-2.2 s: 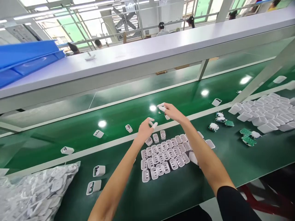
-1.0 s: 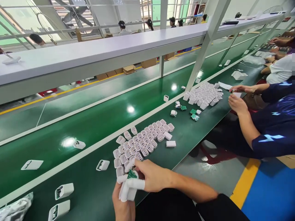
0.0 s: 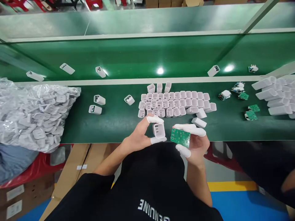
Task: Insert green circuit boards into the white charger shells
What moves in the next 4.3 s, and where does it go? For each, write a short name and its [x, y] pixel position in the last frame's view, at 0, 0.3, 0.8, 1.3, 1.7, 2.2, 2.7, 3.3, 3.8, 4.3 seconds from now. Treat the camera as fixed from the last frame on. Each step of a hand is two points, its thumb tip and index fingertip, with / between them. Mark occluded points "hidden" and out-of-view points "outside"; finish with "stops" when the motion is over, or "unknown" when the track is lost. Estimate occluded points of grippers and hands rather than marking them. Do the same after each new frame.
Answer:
white charger shell: [159, 130] [150, 125] [150, 129] [151, 128] [151, 128] [153, 128] [153, 129] [148, 133] [143, 136] [138, 127]
green circuit board: [180, 138] [168, 131] [157, 133] [156, 132] [156, 131] [156, 129] [153, 124] [148, 128] hidden hidden
left hand: [166, 139]/[161, 125] [161, 130]/[153, 120] [155, 131]/[154, 119] [157, 131]/[155, 118] [158, 132]/[154, 117] [158, 130]/[156, 118] [157, 132]/[159, 129] [148, 139]/[147, 124] [143, 143]/[141, 128] [136, 138]/[136, 126]
right hand: [175, 144]/[186, 130] [164, 139]/[174, 126] [154, 140]/[161, 126] [154, 139]/[160, 126] [153, 137]/[159, 125] [152, 136]/[157, 123] [157, 134]/[154, 116] [154, 133]/[148, 122] [149, 136]/[138, 130] [139, 134]/[141, 125]

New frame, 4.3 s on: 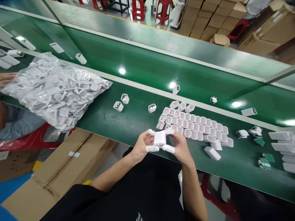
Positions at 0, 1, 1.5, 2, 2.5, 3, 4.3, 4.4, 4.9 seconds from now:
white charger shell: [160, 139] [155, 135] [142, 124] [140, 113] [157, 94] [157, 79] [125, 65] stops
green circuit board: [213, 99] [213, 99] [213, 99] [213, 99] [213, 99] [213, 99] [152, 81] [151, 83] [189, 73]
left hand: [159, 150]/[155, 137] [152, 131]/[152, 130] [145, 127]/[140, 126] [134, 111]/[140, 106] [157, 93]/[154, 88] [158, 77]/[155, 69] [134, 119]/[135, 119] [137, 123]/[138, 121] [162, 104]/[168, 103]
right hand: [160, 147]/[161, 137] [158, 135]/[160, 129] [166, 142]/[166, 141] [166, 137]/[167, 139] [166, 137]/[167, 138] [169, 137]/[169, 139] [162, 85]/[155, 85] [158, 84]/[154, 85] [190, 70]/[181, 71]

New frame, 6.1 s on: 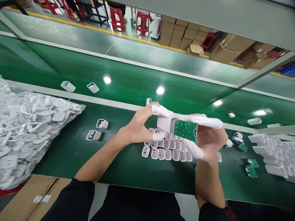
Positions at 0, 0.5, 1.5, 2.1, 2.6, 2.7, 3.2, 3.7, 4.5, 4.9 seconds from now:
white charger shell: [166, 124] [159, 125] [162, 126] [164, 127] [164, 125] [164, 124] [176, 124] [175, 128] [117, 150] [116, 145]
green circuit board: [186, 130] [177, 134] [167, 132] [164, 126] [165, 119] hidden hidden hidden hidden hidden
left hand: [164, 130]/[172, 117] [171, 127]/[164, 119] [176, 133]/[168, 121] [177, 132]/[167, 119] [173, 136]/[171, 117] [171, 142]/[175, 115] [179, 142]/[168, 122] [175, 128]/[175, 124] [117, 156]/[121, 150] [109, 155]/[116, 149]
right hand: [180, 143]/[196, 121] [170, 149]/[191, 126] [165, 143]/[176, 126] [163, 136]/[170, 116] [171, 130]/[163, 120] [168, 131]/[169, 118] [190, 132]/[177, 121] [183, 129]/[175, 123] [167, 186]/[168, 148] [163, 181]/[170, 149]

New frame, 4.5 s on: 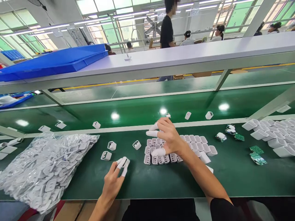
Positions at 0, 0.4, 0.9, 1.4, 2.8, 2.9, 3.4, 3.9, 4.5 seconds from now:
white charger shell: [124, 162] [122, 163] [123, 160] [111, 156] [95, 149] [94, 146] [108, 119] [97, 118] [97, 118]
green circuit board: [168, 115] [168, 115] [168, 115] [168, 115] [168, 115] [168, 115] [168, 115] [125, 120] [150, 126]
left hand: [124, 166]/[127, 160] [119, 170]/[124, 164] [126, 165]/[129, 161] [117, 156]/[120, 152] [109, 148]/[112, 146] [110, 145]/[114, 144] [123, 120]/[118, 116] [132, 119]/[129, 118] [149, 130]/[149, 125]
right hand: [147, 157]/[146, 136] [145, 156]/[148, 137] [150, 154]/[147, 136] [158, 147]/[153, 131] [158, 140]/[153, 128] [158, 139]/[153, 128] [157, 137]/[156, 127] [157, 136]/[154, 125] [154, 130]/[147, 121]

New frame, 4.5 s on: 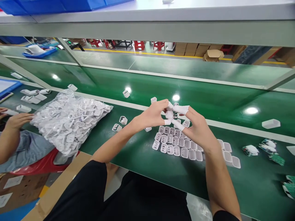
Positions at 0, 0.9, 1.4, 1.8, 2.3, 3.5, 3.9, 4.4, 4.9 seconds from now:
white charger shell: [153, 100] [143, 99] [160, 113] [170, 120] [169, 120] [170, 115] [173, 117] [172, 128] [179, 118]
green circuit board: [170, 114] [184, 114] [194, 115] [187, 128] [184, 129] [175, 113] hidden hidden hidden
left hand: [168, 119]/[170, 114] [146, 101]/[143, 97] [170, 114]/[165, 108] [171, 129]/[171, 118] [172, 126]/[178, 117] [181, 129]/[176, 104] [175, 137]/[182, 108] [171, 141]/[175, 119] [178, 139]/[169, 117]
right hand: [176, 122]/[171, 108] [177, 121]/[182, 106] [192, 119]/[194, 102] [183, 133]/[191, 114] [179, 136]/[190, 118] [176, 124]/[176, 110] [176, 125]/[178, 119] [174, 138]/[183, 124] [182, 129]/[179, 110]

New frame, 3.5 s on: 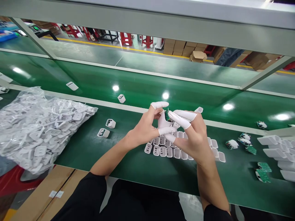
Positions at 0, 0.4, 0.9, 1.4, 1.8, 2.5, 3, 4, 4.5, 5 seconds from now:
white charger shell: [164, 122] [168, 124] [168, 139] [175, 125] [178, 124] [183, 128] [183, 125] [165, 168] [154, 169] [126, 147]
green circuit board: [168, 115] hidden hidden hidden hidden hidden hidden [165, 138] hidden hidden
left hand: [175, 133]/[169, 106] [169, 142]/[177, 113] [165, 147]/[170, 126] [173, 146]/[162, 121] [177, 130]/[165, 120] [177, 142]/[167, 117] [179, 139]/[169, 115] [165, 162]/[160, 138] [155, 159]/[159, 143] [127, 149]/[132, 147]
right hand: [170, 128]/[170, 114] [170, 128]/[172, 124] [168, 144]/[179, 131] [178, 135]/[172, 114] [179, 120]/[170, 115] [178, 135]/[179, 116] [179, 131]/[179, 114] [167, 170]/[184, 136] [160, 165]/[165, 138] [151, 154]/[145, 141]

